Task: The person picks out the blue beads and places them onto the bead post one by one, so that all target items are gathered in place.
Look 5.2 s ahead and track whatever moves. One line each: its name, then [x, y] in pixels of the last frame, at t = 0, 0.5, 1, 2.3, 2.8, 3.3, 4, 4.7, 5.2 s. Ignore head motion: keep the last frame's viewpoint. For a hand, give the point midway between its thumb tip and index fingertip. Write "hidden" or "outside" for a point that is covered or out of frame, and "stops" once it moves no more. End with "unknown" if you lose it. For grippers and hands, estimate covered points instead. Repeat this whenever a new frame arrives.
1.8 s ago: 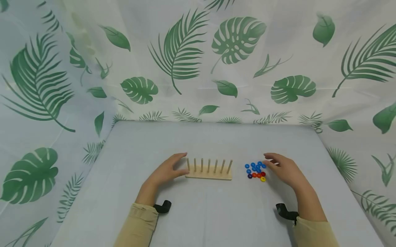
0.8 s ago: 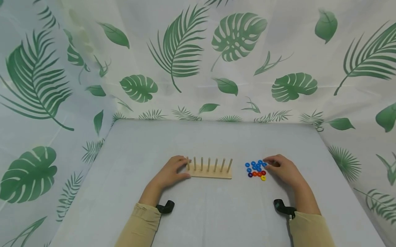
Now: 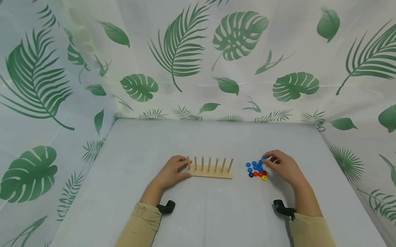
blue bead: [264, 158] [242, 153] [233, 156] [229, 168] stops
right hand: [269, 159] [248, 154] [238, 157] [234, 169] [234, 170] [237, 168] [251, 159] [270, 157] [269, 159]

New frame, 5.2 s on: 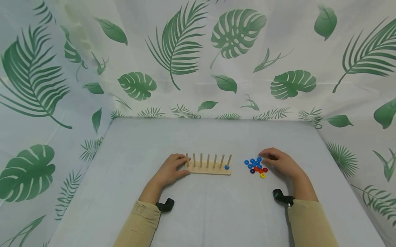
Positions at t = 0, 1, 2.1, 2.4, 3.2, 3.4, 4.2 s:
blue bead: [259, 159] [260, 159] [251, 148] [245, 148] [231, 153] [230, 156] [227, 164]
right hand: [267, 157] [265, 158] [256, 148] [250, 149] [236, 155] [236, 157] [233, 164]

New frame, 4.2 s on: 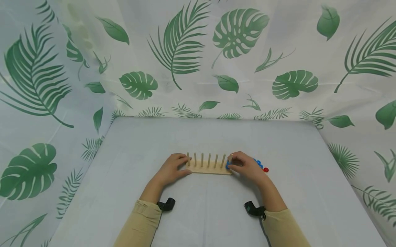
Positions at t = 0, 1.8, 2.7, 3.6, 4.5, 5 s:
right hand: [234, 164] [233, 165] [265, 154] [267, 161] stops

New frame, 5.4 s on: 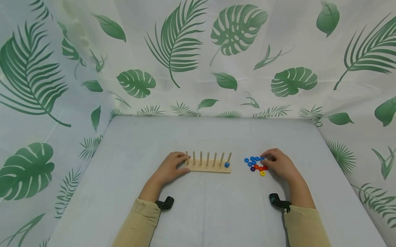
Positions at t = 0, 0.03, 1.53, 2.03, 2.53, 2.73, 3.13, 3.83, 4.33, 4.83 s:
blue bead: [262, 158] [262, 158] [235, 151] [231, 152] [228, 158] [227, 161] stops
right hand: [267, 159] [267, 159] [241, 152] [237, 153] [234, 158] [233, 161] [233, 163] [233, 163] [233, 164] [240, 156]

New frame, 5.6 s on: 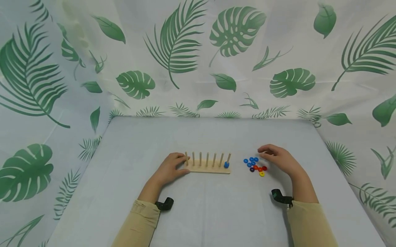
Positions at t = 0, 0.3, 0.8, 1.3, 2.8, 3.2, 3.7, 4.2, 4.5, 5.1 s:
blue bead: [256, 159] [256, 159] [256, 159] [256, 159] [250, 147] [241, 149] [233, 151] [230, 153] [229, 157] [227, 162]
right hand: [265, 152] [265, 154] [263, 158] [262, 159] [255, 148] [246, 150] [239, 152] [235, 154] [234, 158] [232, 163]

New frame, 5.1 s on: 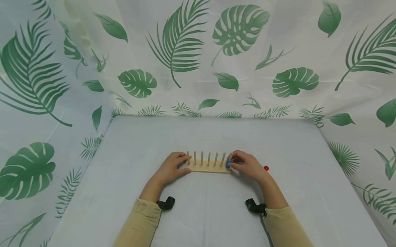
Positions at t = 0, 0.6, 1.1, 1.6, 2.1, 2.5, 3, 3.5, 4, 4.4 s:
blue bead: [253, 159] [253, 159] [253, 159] [253, 159] [253, 159] [253, 159] [253, 158] [254, 157] [256, 154] [253, 148]
right hand: [234, 162] [234, 163] [240, 158] [258, 150] [263, 154] [261, 157] [260, 158] [259, 158] [261, 155] [258, 150]

